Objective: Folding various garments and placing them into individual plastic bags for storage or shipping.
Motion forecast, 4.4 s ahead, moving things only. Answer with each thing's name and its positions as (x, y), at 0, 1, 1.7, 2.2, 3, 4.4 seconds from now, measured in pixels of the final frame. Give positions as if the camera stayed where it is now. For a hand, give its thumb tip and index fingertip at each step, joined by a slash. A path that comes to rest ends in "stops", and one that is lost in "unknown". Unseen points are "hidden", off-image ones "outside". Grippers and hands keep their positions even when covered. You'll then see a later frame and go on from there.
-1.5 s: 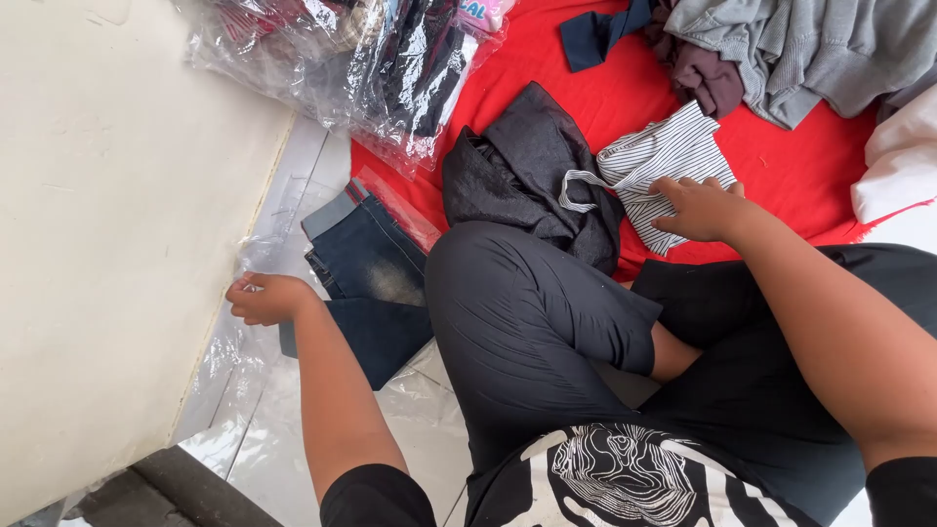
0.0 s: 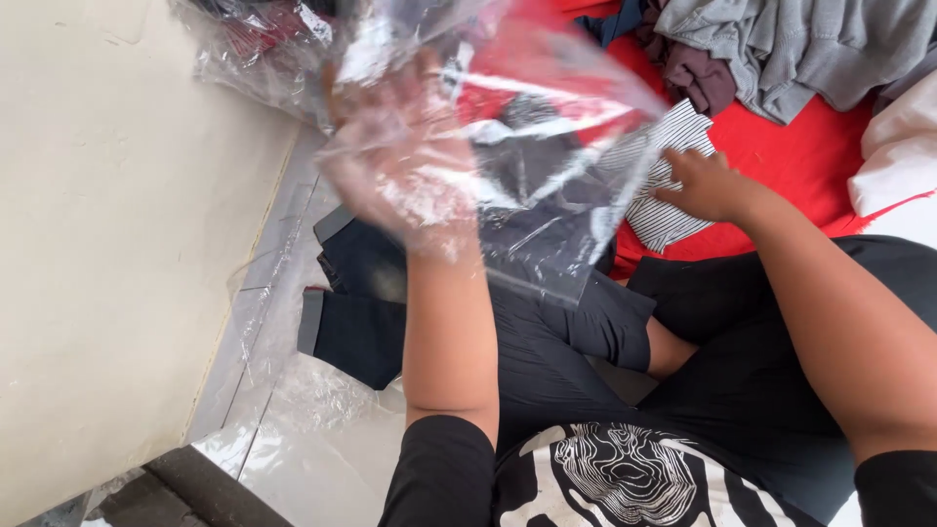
clear plastic bag: (490, 146) (652, 84) (651, 78) (647, 71) (662, 73) (615, 47)
black-and-white striped garment: (666, 176) (666, 176) (666, 176) (666, 176) (654, 183) (708, 121)
left hand: (384, 133)/(323, 51) (552, 99)/(522, 63) (623, 132)/(629, 110) (620, 107)/(617, 100) (622, 106)/(619, 97) (649, 79)/(650, 67)
right hand: (655, 193)/(662, 157) (750, 87)/(764, 60) (730, 90)/(738, 84) (700, 130)/(698, 145) (649, 193)/(689, 129) (732, 112)/(722, 101)

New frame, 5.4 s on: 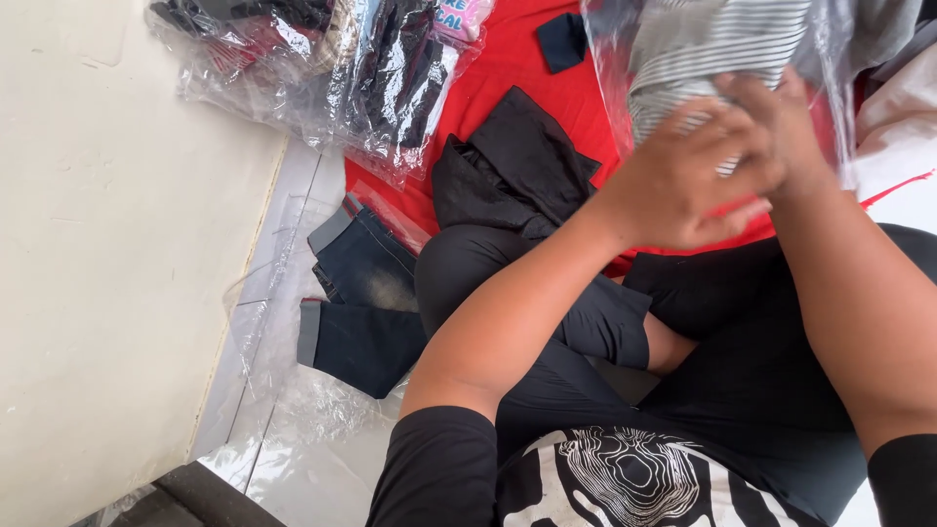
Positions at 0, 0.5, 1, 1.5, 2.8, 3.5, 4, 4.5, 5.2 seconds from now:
clear plastic bag: (720, 73) (748, 103) (750, 122) (742, 124) (670, 53) (664, 78) (673, 74) (668, 75) (689, 72)
black-and-white striped garment: (714, 62) (707, 91) (731, 69) (703, 54) (632, 92) (633, 107) (624, 112) (623, 116) (627, 119)
left hand: (765, 197)/(779, 170) (671, 100)/(679, 74) (680, 138)/(686, 101) (674, 139)/(685, 116) (532, 75)/(569, 89) (576, 90)/(559, 49) (569, 53)/(559, 70) (569, 62)/(565, 77) (589, 68)/(576, 91)
right hand: (736, 86)/(736, 71) (739, 132)/(747, 67) (781, 45)/(776, 32) (733, 86)/(733, 56) (745, 67)/(768, 59) (782, 61)/(778, 52) (822, 23)/(824, 31) (682, 96)/(688, 77) (645, 136)/(652, 65)

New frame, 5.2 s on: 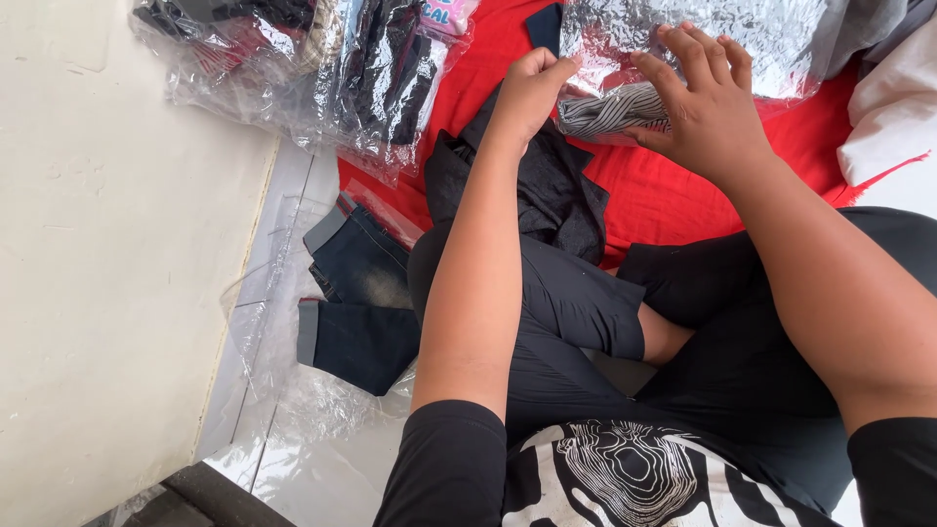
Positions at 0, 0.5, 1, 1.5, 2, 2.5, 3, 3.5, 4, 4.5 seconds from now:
clear plastic bag: (676, 62) (678, 66) (664, 87) (682, 96) (681, 105) (684, 67) (653, 55) (646, 57) (649, 70) (650, 73)
black-and-white striped garment: (615, 111) (616, 114) (617, 121) (633, 117) (650, 118) (624, 68) (600, 54) (597, 56) (607, 69) (614, 78)
left hand: (574, 61)/(563, 84) (572, 62)/(574, 87) (565, 84)/(564, 103) (617, 78)/(614, 49) (625, 96)/(607, 63) (571, 41)/(579, 23) (529, 28)/(540, 24) (528, 27)/(538, 19) (543, 41)/(540, 44) (588, 81)/(563, 42)
right hand: (634, 128)/(638, 56) (628, 142)/(636, 63) (632, 150)/(627, 82) (665, 133)/(661, 87) (689, 116)/(690, 76) (856, 14)/outside (800, 12)/outside (773, 29)/outside (744, 38)/(752, 14) (760, 43)/(756, 33)

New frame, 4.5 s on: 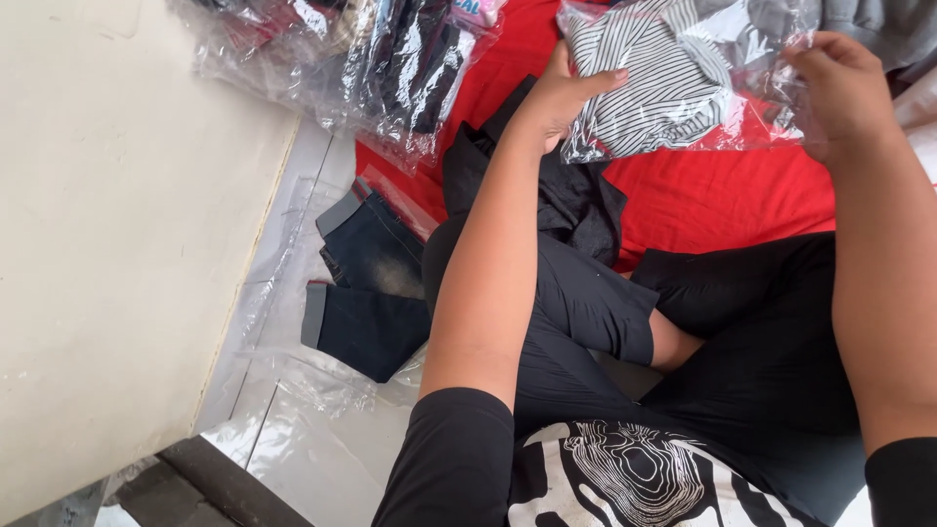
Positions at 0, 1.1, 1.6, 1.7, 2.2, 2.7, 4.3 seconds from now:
clear plastic bag: (685, 76) hidden hidden hidden (231, 24) (218, 44) (218, 44)
black-and-white striped garment: (647, 79) hidden hidden hidden (234, 24) (218, 40) (218, 40)
right hand: (798, 53)/(794, 42) (770, 80)/(756, 76) (755, 77)/(745, 79) (743, 79)/(735, 78) (717, 117)/(710, 113) (706, 129)/(705, 117) (821, 53)/outside

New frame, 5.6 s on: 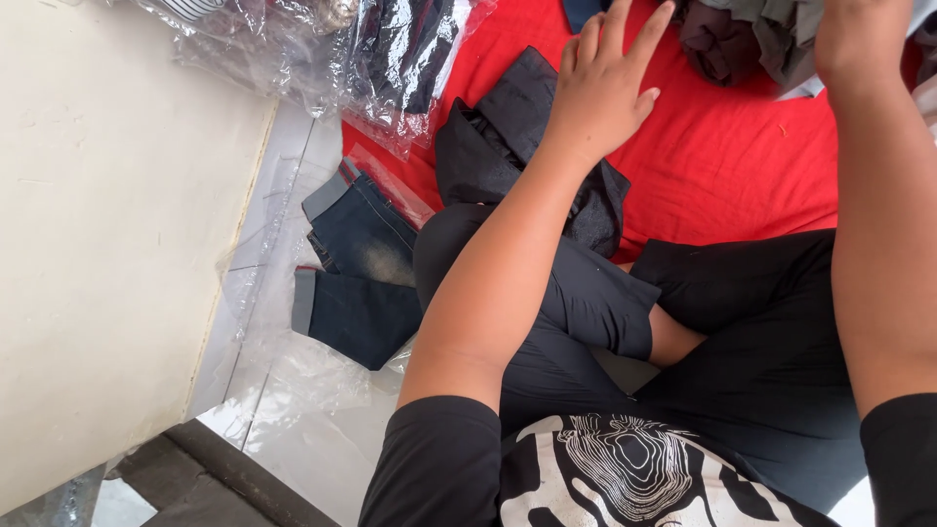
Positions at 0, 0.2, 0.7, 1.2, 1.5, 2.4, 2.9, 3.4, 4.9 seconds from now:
gray printed sweatshirt: (798, 26) (777, 47) (728, 91) (716, 96) (730, 93) (715, 102) (719, 77) (730, 94) (727, 102)
left hand: (643, 86)/(665, 3) (634, 58)/outside (621, 89)/outside (628, 70)/(634, 35) (645, 52)/(631, 37) (686, 93)/outside (587, 25)/outside (639, 131)/(602, 88) (639, 50)/(629, 9)
right hand: outside/(883, 10) outside/(815, 12) (750, 97)/(716, 92) (704, 115)/(672, 104) (845, 14)/(781, 8) (772, 53)/outside unknown

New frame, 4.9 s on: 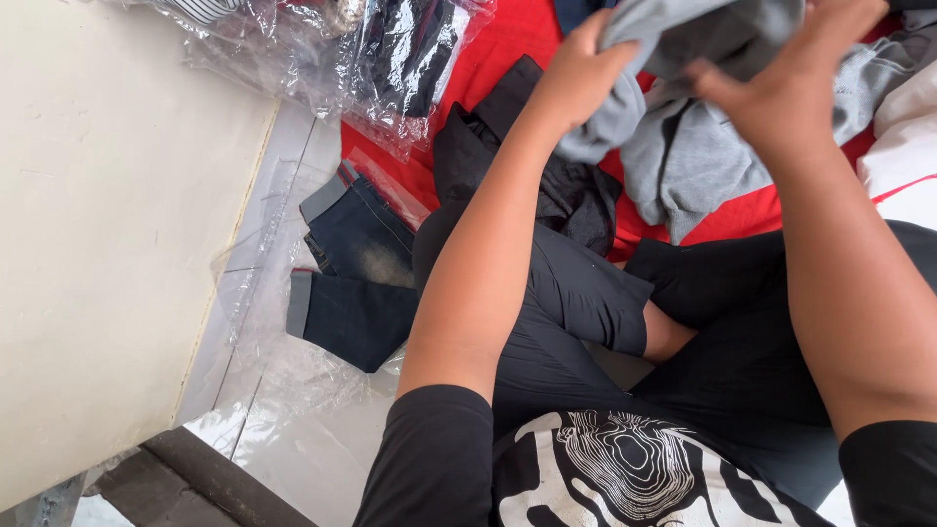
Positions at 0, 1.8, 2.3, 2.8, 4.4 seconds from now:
gray printed sweatshirt: (717, 102) (817, 118) (775, 48) (713, 102) (717, 86)
left hand: (631, 53)/(620, 14) (691, 163)/(712, 145) (649, 32)/outside (630, 67)/(656, 3) (488, 69)/(490, 74)

